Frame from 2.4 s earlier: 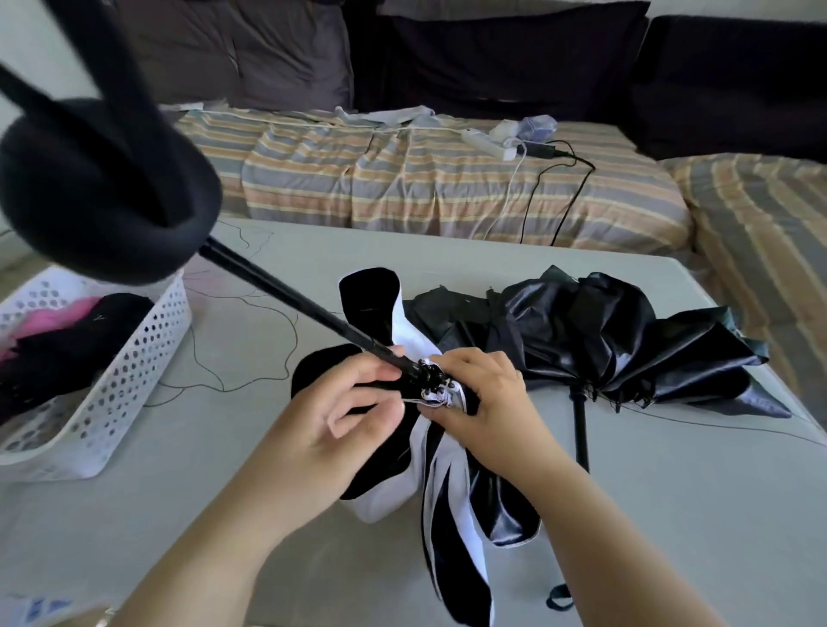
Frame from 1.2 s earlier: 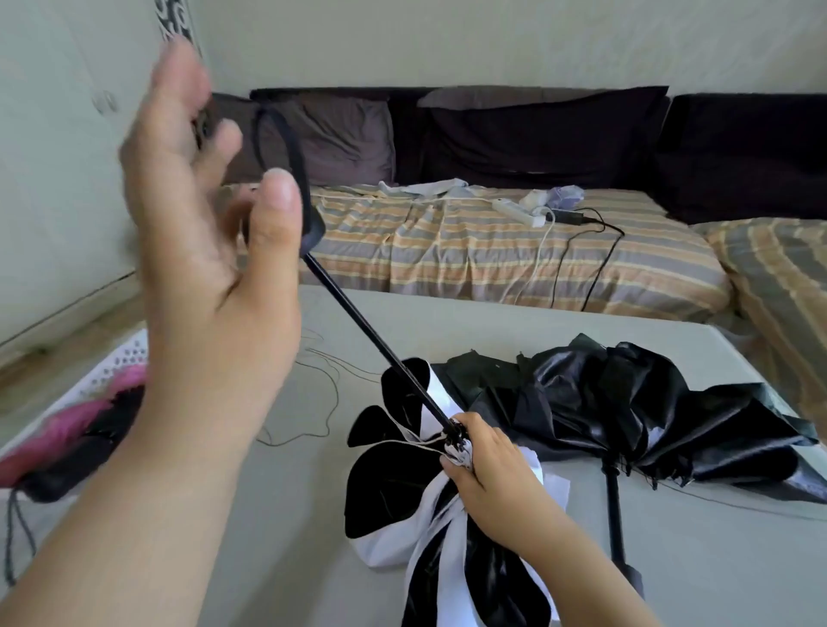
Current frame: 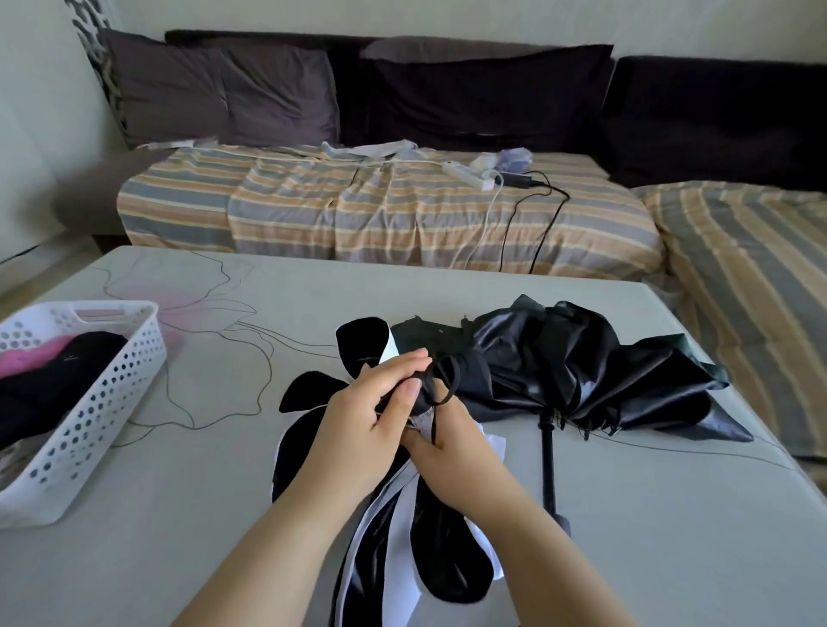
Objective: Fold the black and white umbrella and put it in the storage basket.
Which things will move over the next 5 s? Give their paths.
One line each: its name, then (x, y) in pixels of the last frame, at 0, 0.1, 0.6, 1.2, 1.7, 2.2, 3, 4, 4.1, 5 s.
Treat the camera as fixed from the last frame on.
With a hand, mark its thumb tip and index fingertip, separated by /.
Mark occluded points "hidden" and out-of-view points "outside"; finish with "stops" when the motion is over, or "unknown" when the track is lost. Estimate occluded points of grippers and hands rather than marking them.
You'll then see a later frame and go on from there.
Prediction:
black and white folding umbrella: (401, 465) (398, 464) (380, 452) (401, 353) (443, 384) (419, 384) (402, 387) (389, 381) (391, 381) (423, 382)
left hand: (413, 379)/(436, 352) (407, 376)/(429, 355) (374, 428)/(363, 447) (427, 429)/(407, 386) (452, 455)/(419, 410) (426, 413)/(440, 380) (413, 438)/(395, 363) (370, 388)/(368, 351) (371, 392)/(373, 353) (399, 440)/(410, 376)
right hand: (398, 420)/(382, 381) (385, 424)/(381, 380) (386, 478)/(357, 434) (430, 350)/(486, 339) (475, 380)/(518, 343) (461, 358)/(470, 334) (534, 381)/(508, 397) (597, 338)/(572, 369) (553, 374)/(556, 403) (444, 353)/(492, 357)

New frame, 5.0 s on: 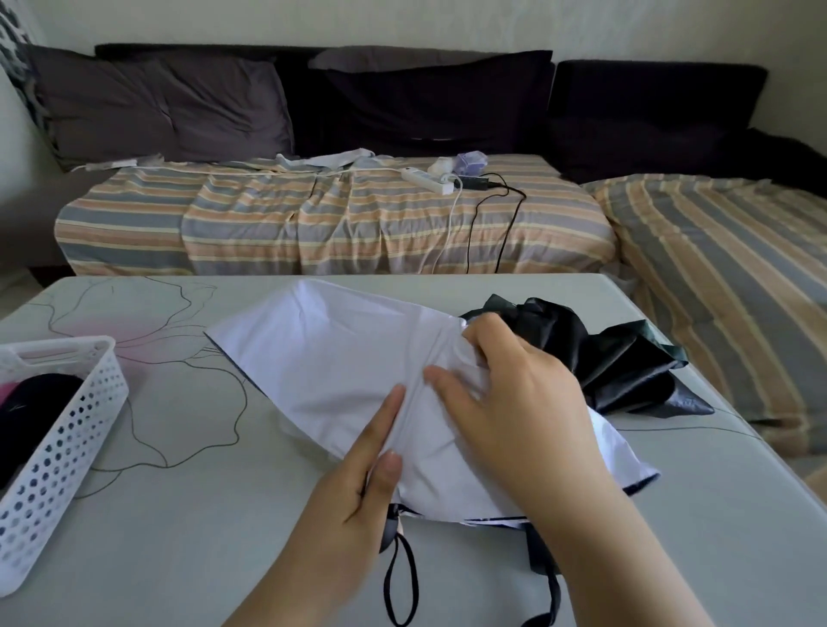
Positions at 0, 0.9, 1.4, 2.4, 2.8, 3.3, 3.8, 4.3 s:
black and white folding umbrella: (411, 394) (392, 389) (389, 389) (403, 399) (403, 396) (388, 388) (391, 387) (387, 393)
left hand: (392, 455)/(398, 391) (404, 501)/(389, 425) (404, 498)/(383, 421) (412, 466)/(431, 427) (409, 470)/(439, 424) (381, 463)/(406, 412) (384, 470)/(417, 410) (391, 472)/(412, 412)
right hand: (429, 363)/(477, 363) (446, 356)/(454, 341) (467, 351)/(469, 342) (475, 349)/(493, 353) (464, 360)/(465, 362) (503, 313)/(508, 371) (465, 362)/(478, 358) (463, 354)/(479, 372)

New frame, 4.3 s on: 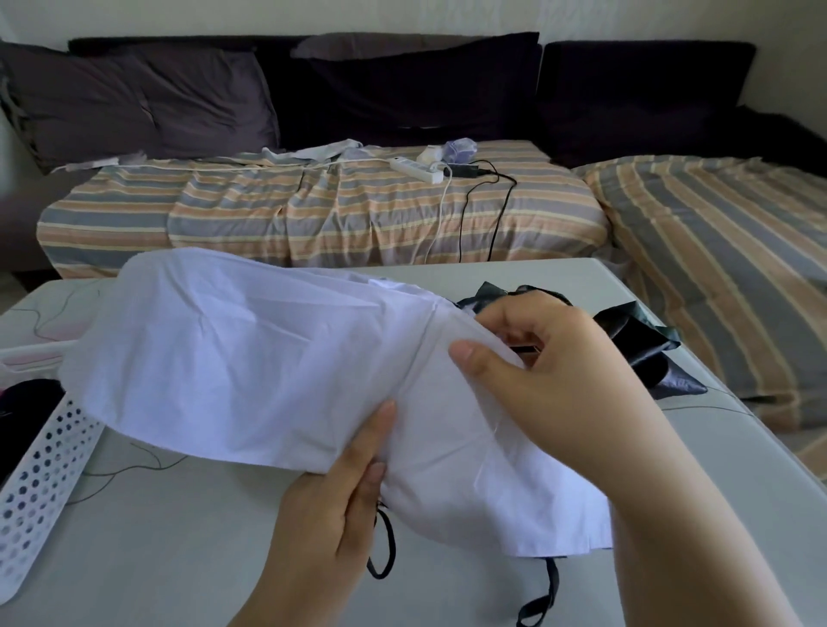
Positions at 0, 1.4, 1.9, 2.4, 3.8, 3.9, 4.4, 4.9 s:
black and white folding umbrella: (375, 385) (367, 376) (377, 382) (326, 370) (318, 389) (313, 389) (320, 393) (326, 407)
left hand: (383, 464)/(401, 403) (374, 466)/(392, 406) (373, 432)/(375, 391) (300, 399)/(301, 356) (278, 403)/(276, 362) (275, 401)/(272, 361) (286, 403)/(287, 367) (293, 414)/(293, 376)
right hand: (451, 342)/(468, 359) (448, 332)/(483, 378) (446, 393)/(488, 399) (518, 385)/(520, 395) (518, 347)/(558, 319) (548, 345)/(576, 312) (418, 395)/(438, 337) (478, 374)/(444, 362)

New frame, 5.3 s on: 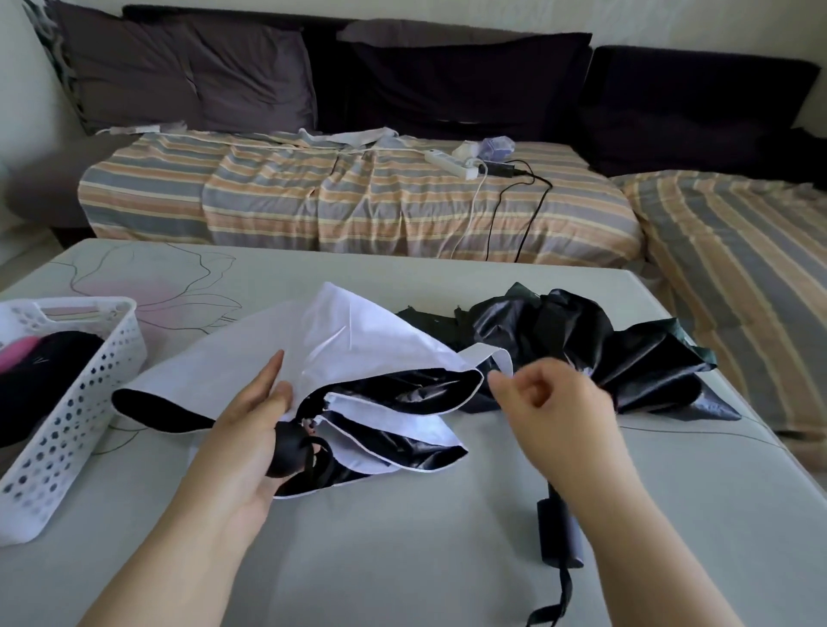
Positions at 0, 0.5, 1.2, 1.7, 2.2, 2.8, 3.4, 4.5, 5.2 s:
black and white folding umbrella: (323, 381) (360, 376) (364, 372) (370, 373) (383, 372) (386, 367) (383, 359) (379, 361) (406, 371)
left hand: (295, 383)/(295, 342) (344, 375)/(354, 343) (368, 392)/(361, 341) (381, 403)/(372, 342) (393, 411)/(366, 342) (382, 415)/(365, 327) (365, 393)/(355, 327) (389, 415)/(364, 330) (382, 412)/(396, 355)
right hand: (481, 380)/(501, 406) (371, 416)/(358, 413) (385, 425)/(397, 424) (385, 415)/(385, 432) (396, 430)/(397, 440) (501, 354)/(483, 389) (545, 349)/(551, 315) (430, 407)/(423, 409) (563, 364)/(570, 389)

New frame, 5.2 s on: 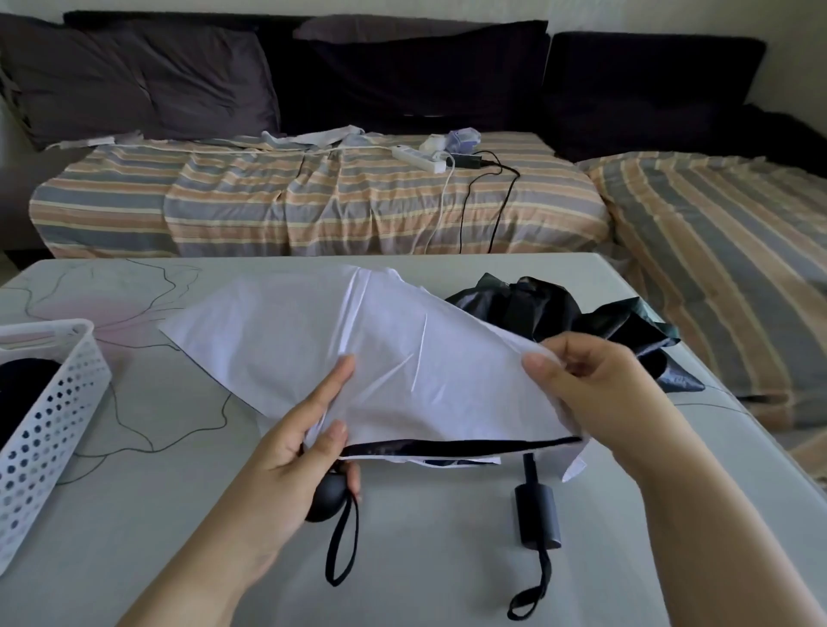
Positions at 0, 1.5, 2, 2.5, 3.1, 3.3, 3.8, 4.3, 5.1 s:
black and white folding umbrella: (368, 372) (377, 365) (380, 370) (371, 362) (400, 385) (406, 386) (403, 389) (389, 386) (408, 392)
left hand: (347, 415)/(354, 357) (375, 443)/(391, 390) (378, 461)/(387, 399) (376, 472)/(398, 412) (378, 488)/(400, 424) (380, 494)/(413, 441) (405, 497)/(416, 426) (384, 500)/(409, 426) (395, 491)/(415, 433)
right hand: (524, 352)/(532, 375) (507, 324)/(506, 367) (443, 346)/(450, 360) (435, 341)/(489, 368) (481, 360)/(458, 345) (479, 346)/(483, 372) (475, 349)/(477, 368) (483, 358)/(469, 359) (478, 306)/(465, 348)

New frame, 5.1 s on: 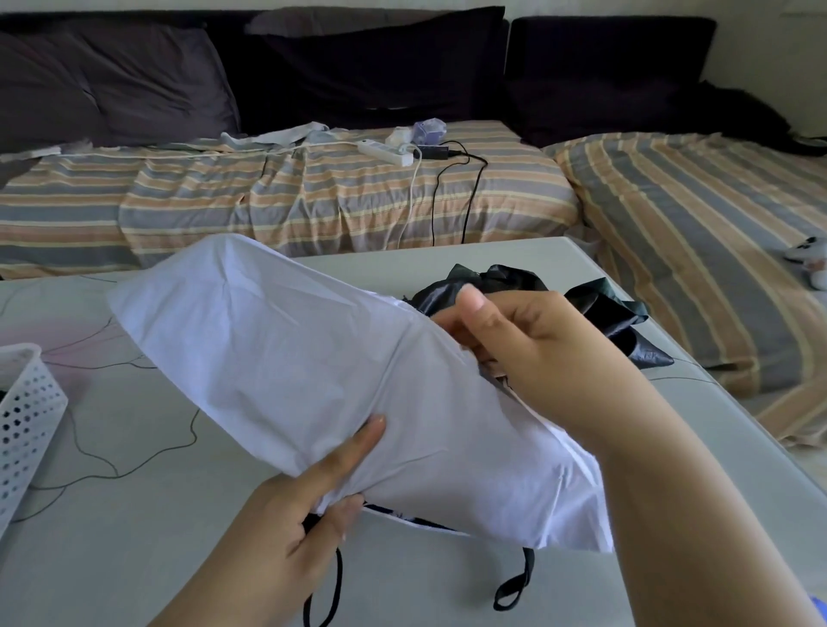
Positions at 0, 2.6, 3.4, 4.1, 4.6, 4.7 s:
black and white folding umbrella: (368, 394) (312, 391) (381, 449) (402, 477) (396, 460) (402, 453)
left hand: (366, 496)/(377, 436) (355, 491)/(369, 489) (391, 494)/(385, 542) (414, 544)/(393, 579) (400, 522)/(408, 495) (396, 515)/(409, 479)
right hand: (431, 299)/(426, 344) (323, 417)/(306, 351) (373, 354)/(385, 365) (326, 366)/(303, 306) (216, 287)/(257, 287) (249, 281)/(301, 291)

